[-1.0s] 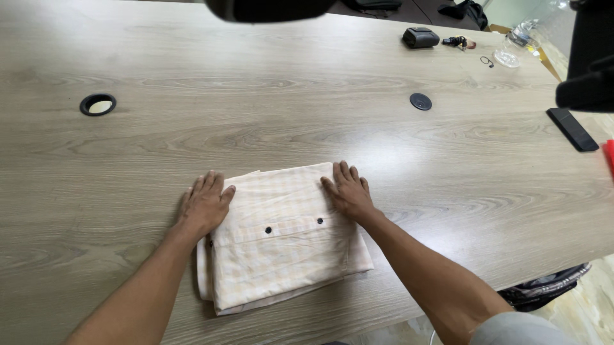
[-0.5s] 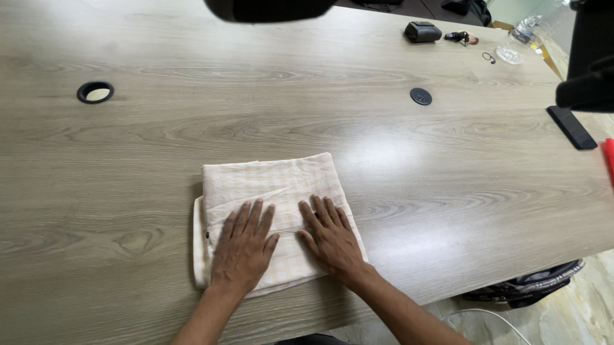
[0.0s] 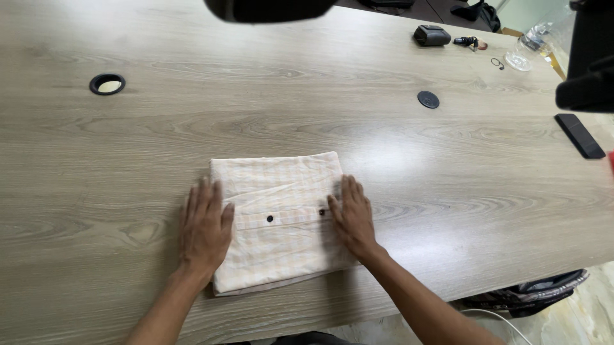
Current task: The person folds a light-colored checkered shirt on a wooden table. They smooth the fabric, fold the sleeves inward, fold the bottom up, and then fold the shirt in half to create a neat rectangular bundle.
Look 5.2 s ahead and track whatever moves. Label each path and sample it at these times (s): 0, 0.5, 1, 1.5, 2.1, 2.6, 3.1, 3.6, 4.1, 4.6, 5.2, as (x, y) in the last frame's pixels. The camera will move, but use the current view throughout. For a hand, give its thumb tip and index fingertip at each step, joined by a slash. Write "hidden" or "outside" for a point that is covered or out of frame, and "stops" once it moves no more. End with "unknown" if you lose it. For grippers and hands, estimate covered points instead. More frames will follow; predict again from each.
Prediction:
light peach checkered shirt: (280, 222) (281, 229) (277, 221) (240, 224) (232, 232) (250, 230) (257, 231) (250, 223) (275, 227) (274, 188) (269, 189)
left hand: (234, 207)/(218, 181) (232, 184)/(214, 166) (281, 231)/(277, 202) (263, 193)/(256, 176) (206, 219)/(166, 203) (224, 200)/(205, 175) (261, 188)/(239, 166) (267, 168)/(268, 175) (245, 168)/(256, 176) (219, 147)/(214, 140) (236, 212)/(218, 187)
right hand: (330, 198)/(345, 176) (319, 181)/(329, 162) (332, 207)/(342, 188) (322, 230)/(300, 247) (315, 180)/(320, 175) (298, 212)/(304, 207) (298, 197)/(295, 200) (289, 195)/(281, 183) (332, 177)/(320, 183) (329, 157)/(341, 145) (302, 216)/(317, 193)

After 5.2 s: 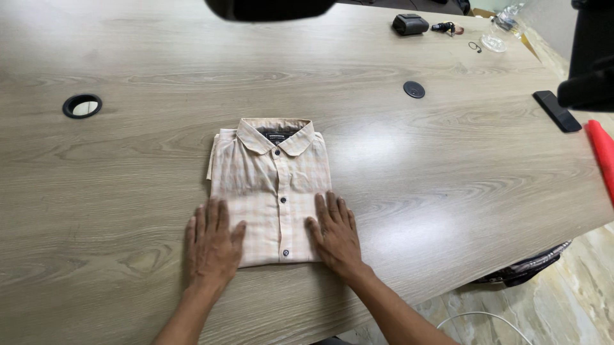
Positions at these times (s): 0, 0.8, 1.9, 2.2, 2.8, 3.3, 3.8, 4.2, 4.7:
light peach checkered shirt: (272, 195) (282, 234) outside outside outside outside outside outside outside
left hand: (242, 222)/(220, 198) (243, 205)/(231, 210) outside outside outside outside outside outside outside
right hand: (309, 219)/(322, 194) (316, 203)/(319, 201) (72, 331)/(101, 293) outside outside outside outside outside outside

